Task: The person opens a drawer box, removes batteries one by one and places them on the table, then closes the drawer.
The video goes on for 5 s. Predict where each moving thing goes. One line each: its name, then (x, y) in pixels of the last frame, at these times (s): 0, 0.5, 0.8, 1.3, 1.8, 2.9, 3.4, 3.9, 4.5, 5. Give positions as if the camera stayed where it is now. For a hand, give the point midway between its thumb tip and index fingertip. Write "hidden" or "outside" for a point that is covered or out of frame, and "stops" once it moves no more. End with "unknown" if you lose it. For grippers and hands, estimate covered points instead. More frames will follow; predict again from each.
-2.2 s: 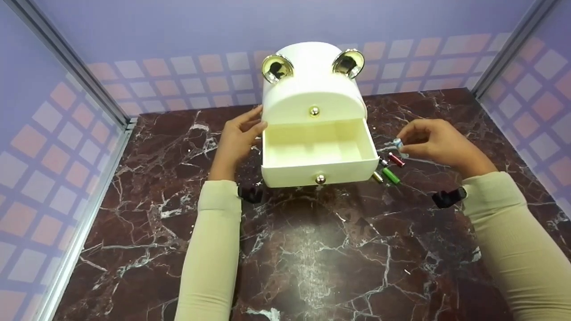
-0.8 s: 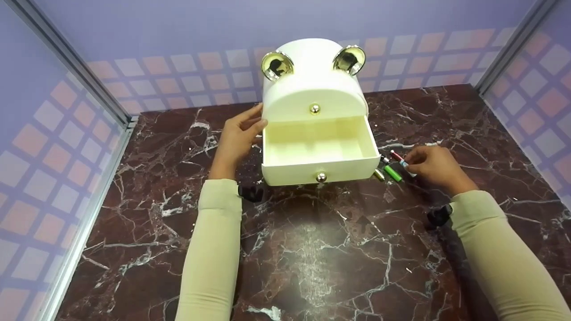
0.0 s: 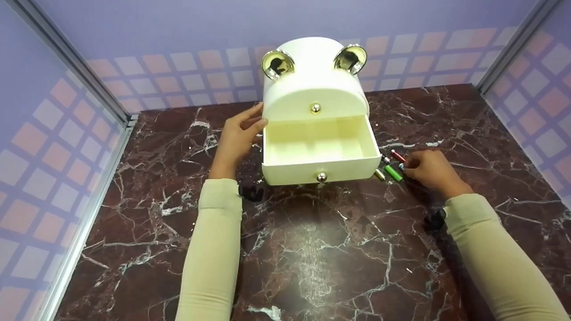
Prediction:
cream rectangular drawer with gold knob: (321, 161) (321, 161) (321, 161) (321, 161) (321, 161) (318, 152) (316, 134) (316, 130) stops
right hand: (402, 167) (400, 165) (397, 158) (391, 154) (344, 175) (311, 168) (308, 147) (307, 135) (309, 133) (317, 137)

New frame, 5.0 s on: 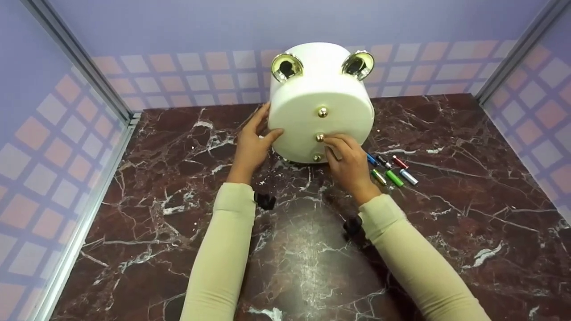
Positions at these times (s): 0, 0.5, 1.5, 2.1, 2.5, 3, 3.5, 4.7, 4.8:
cream half-round drawer with gold knob: (318, 155) (318, 155) (316, 154) (318, 154) (319, 159) (319, 163) (319, 168) stops
right hand: (322, 140) (325, 147) (313, 152) (314, 154) (314, 159) (314, 166) (315, 173) (320, 180) (321, 180)

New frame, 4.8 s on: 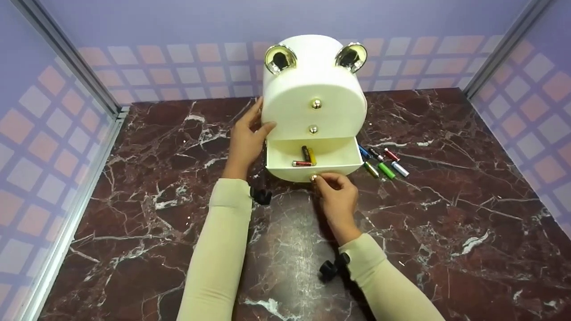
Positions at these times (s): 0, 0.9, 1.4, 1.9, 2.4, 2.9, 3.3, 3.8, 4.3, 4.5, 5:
right hand: (315, 172) (322, 153) (323, 144) (316, 144) (312, 145) (309, 153) (311, 158) (310, 159) (316, 158) (317, 156) (324, 158)

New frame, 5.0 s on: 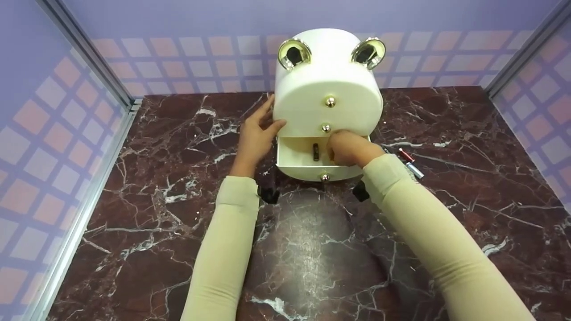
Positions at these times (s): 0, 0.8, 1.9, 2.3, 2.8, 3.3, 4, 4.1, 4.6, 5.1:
yellow battery: (331, 154) (349, 153) (383, 158) (386, 165) (390, 174) (389, 183) stops
right hand: (336, 157) (346, 151) (378, 152) (381, 159) (382, 169) (383, 177) (384, 183) (384, 183) (385, 181) (382, 165)

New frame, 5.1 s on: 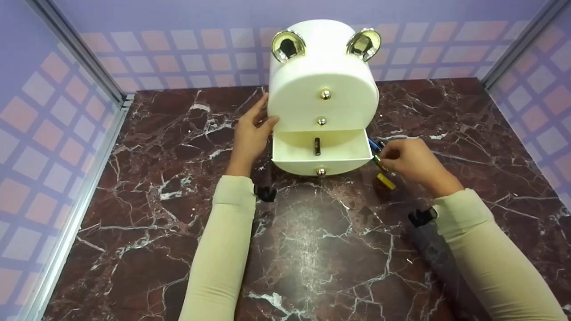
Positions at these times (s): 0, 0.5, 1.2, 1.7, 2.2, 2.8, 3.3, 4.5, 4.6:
right hand: (379, 158) (360, 140) (330, 138) (319, 140) (318, 146) (313, 153) (312, 157) (322, 155) (324, 153)

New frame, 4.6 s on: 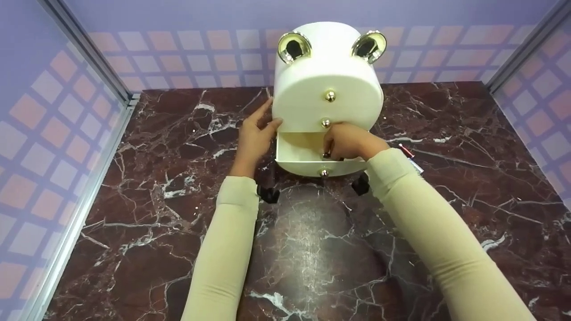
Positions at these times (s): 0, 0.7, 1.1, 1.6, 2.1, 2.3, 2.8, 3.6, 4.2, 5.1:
black battery: (327, 153) (347, 146) (363, 146) (382, 150) (398, 162) (402, 170) (404, 182) stops
right hand: (328, 154) (348, 146) (363, 145) (379, 150) (394, 159) (398, 165) (400, 174) (399, 179) (396, 164) (348, 144)

